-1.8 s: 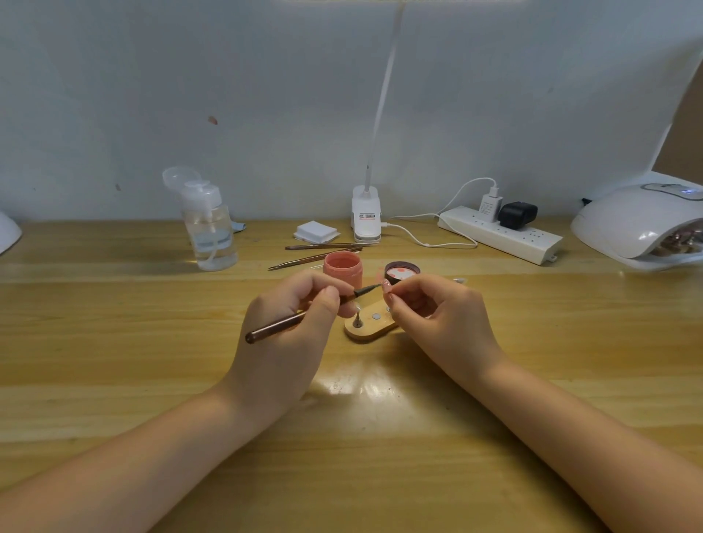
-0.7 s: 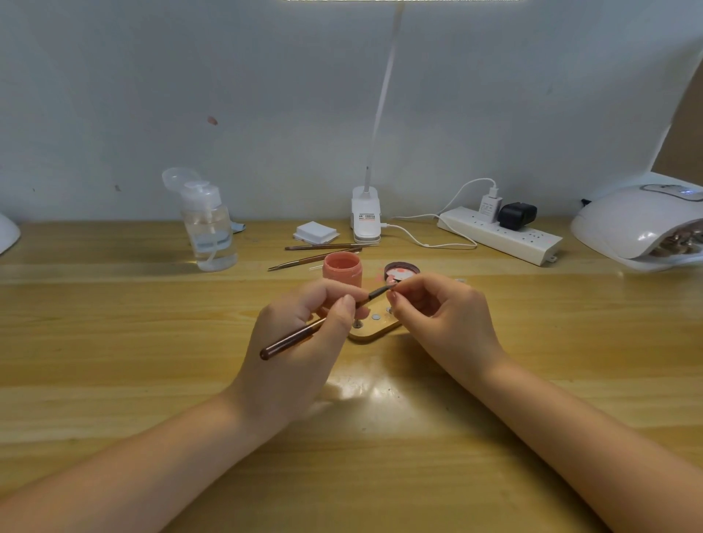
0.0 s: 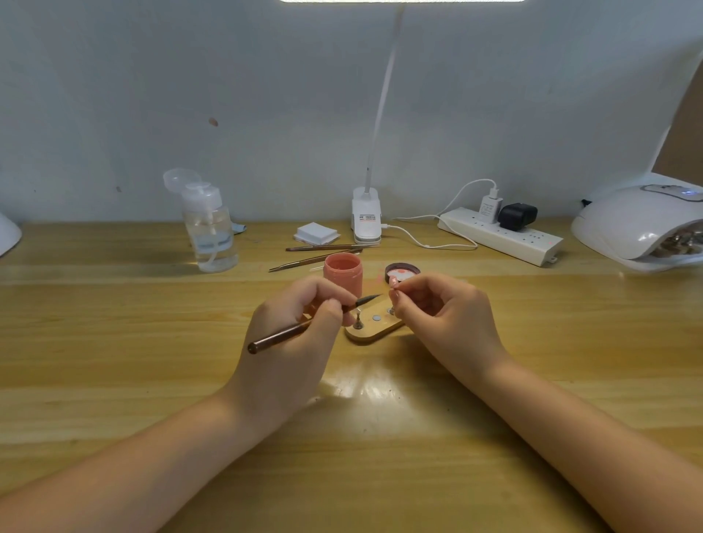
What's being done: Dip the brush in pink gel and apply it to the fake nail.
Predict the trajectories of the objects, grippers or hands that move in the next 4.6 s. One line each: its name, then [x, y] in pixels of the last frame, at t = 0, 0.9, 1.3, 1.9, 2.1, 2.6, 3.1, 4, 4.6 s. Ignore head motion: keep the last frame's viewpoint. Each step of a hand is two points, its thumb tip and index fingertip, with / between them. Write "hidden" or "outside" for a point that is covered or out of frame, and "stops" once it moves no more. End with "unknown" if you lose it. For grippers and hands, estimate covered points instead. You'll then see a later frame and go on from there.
copper-handled nail brush: [313, 323] [317, 305] [317, 305] [310, 302] [300, 291] [319, 227] [314, 223] [253, 248] [318, 327]
fake nail on metal stand: [394, 288] [383, 307] [385, 311] hidden hidden hidden hidden hidden [380, 310]
fake nail on metal stand: [358, 321] [358, 321] [358, 321] [372, 314] [376, 314] [377, 309] [381, 308] [373, 313] [383, 294]
left hand: [335, 299]/[358, 301] [337, 283]/[351, 278] [343, 285]/[352, 277] [330, 278]/[343, 273] [314, 264]/[325, 264] [327, 229]/[332, 242] [324, 228]/[327, 233] [263, 236]/[279, 240] [342, 303]/[359, 293]
right hand: [394, 296]/[389, 292] [381, 311]/[382, 311] [380, 311]/[389, 316] [372, 317]/[370, 315] [375, 320]/[376, 321] [375, 318]/[378, 309] [374, 316]/[379, 308] [376, 319]/[373, 313] [387, 305]/[386, 299]

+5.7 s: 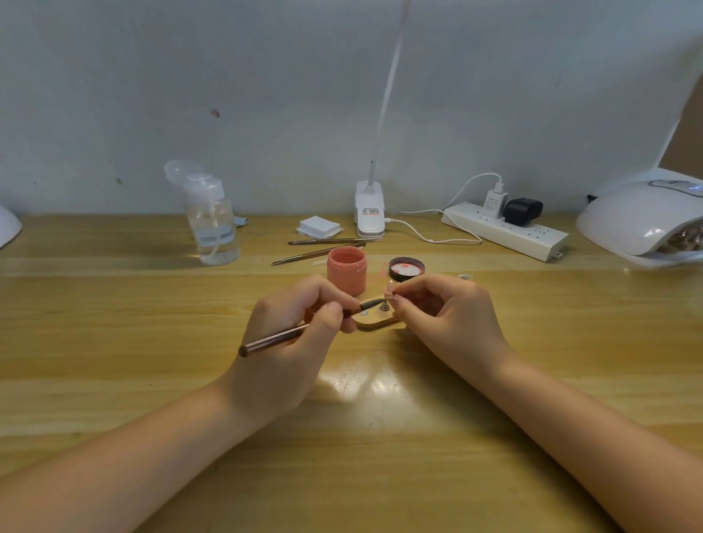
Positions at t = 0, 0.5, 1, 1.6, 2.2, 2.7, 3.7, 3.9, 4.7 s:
copper-handled nail brush: [314, 326] [281, 237] [330, 216] [273, 234] [314, 294] [318, 310] [324, 320] [314, 314] [319, 319]
left hand: [341, 296]/[360, 303] [313, 222]/[329, 233] [336, 231]/[337, 236] [276, 231]/[283, 234] [338, 274]/[356, 277] [345, 282]/[361, 288] [352, 297]/[368, 301] [341, 286]/[359, 290] [348, 291]/[361, 296]

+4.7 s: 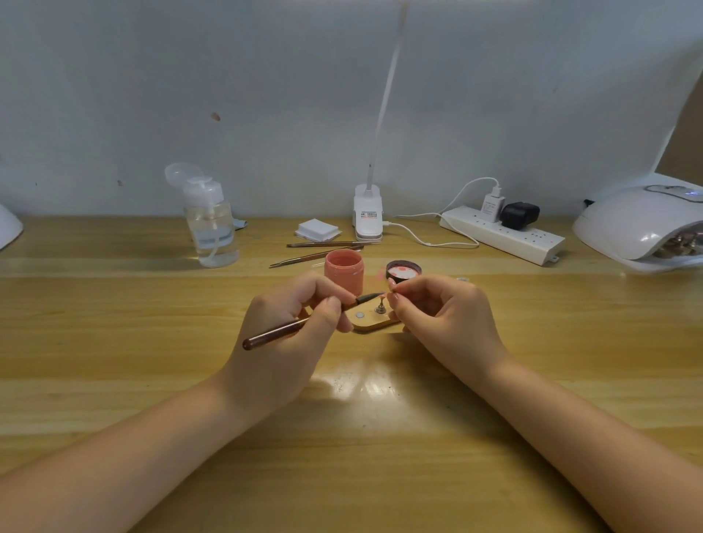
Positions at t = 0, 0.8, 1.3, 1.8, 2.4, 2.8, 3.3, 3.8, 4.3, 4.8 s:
left hand: [343, 294]/[356, 299] [348, 292]/[364, 289] [339, 289]/[357, 296] [338, 289]/[360, 298] [331, 292]/[356, 299] [326, 286]/[352, 293] [328, 291]/[354, 301] [337, 284]/[357, 291] [334, 285]/[357, 289] [332, 294]/[354, 295]

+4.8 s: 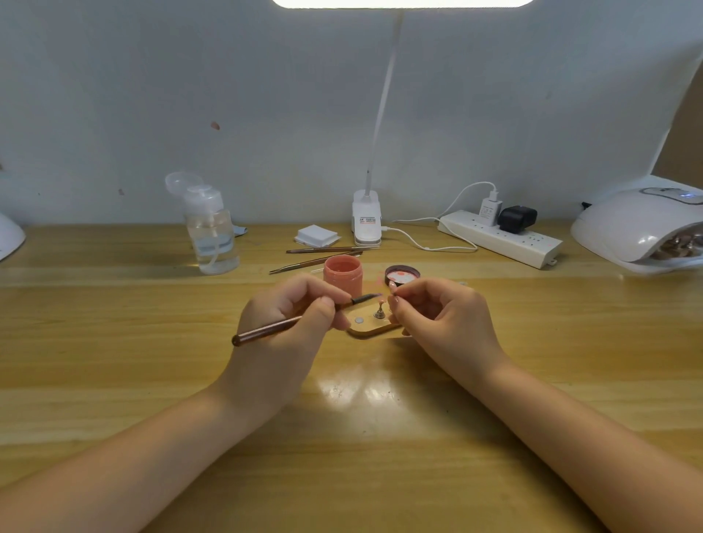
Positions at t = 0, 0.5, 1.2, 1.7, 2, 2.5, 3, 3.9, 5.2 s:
copper-handled nail brush: [306, 319] [317, 209] [271, 227] [255, 231] [298, 267] [321, 327] [316, 325] [317, 332] [320, 326]
left hand: [330, 300]/[352, 301] [332, 210]/[325, 237] [287, 208]/[285, 238] [267, 215]/[277, 235] [337, 260]/[338, 250] [355, 305]/[364, 308] [348, 299]/[358, 301] [351, 303]/[359, 309] [351, 301]/[360, 303]

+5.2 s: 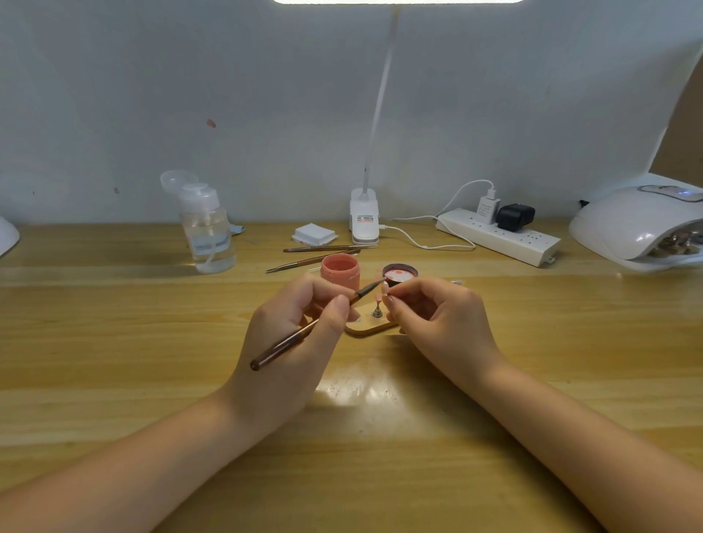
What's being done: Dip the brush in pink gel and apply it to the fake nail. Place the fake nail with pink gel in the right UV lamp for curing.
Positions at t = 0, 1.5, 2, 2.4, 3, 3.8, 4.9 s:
copper-handled nail brush: [316, 325] [316, 299] [310, 306] [388, 302] [552, 281] [552, 282] [558, 281]
fake nail on metal stand: [386, 291] [369, 321] [363, 322] stops
oval wooden nail stand base: hidden [385, 313] [404, 306] stops
holder strip with fake nails: hidden hidden hidden hidden [681, 247] [685, 244] outside
left hand: [348, 300]/[357, 302] [340, 281]/[348, 276] [341, 278]/[344, 277] [421, 277]/[428, 274] [566, 259]/[576, 263] [573, 260]/[581, 265] [581, 261]/[584, 269]
right hand: [387, 299]/[384, 292] [359, 328]/[360, 322] [469, 273]/[490, 299] [558, 291]/[575, 303] outside [680, 252]/[695, 260] [681, 279]/[680, 291]

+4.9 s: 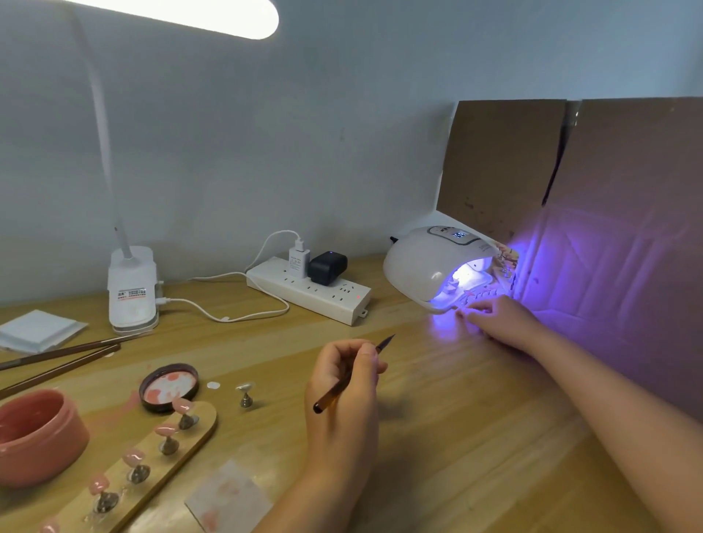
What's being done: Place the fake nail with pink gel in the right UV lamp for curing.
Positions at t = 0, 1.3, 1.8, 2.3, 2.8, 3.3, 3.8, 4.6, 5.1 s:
holder strip with fake nails: hidden [494, 297] [482, 304] [476, 305] [476, 302] [480, 299] hidden hidden hidden
holder strip with fake nails: hidden hidden hidden hidden hidden hidden [464, 284] [481, 289] [488, 302]
right hand: [466, 313]/[467, 324] [495, 316]/[507, 324] [461, 323]/[454, 318] [460, 315]/[453, 316] [457, 308]/[484, 311] [472, 314]/[478, 327] [452, 293]/[457, 294] [481, 311]/[492, 315] [464, 328]/[473, 327]

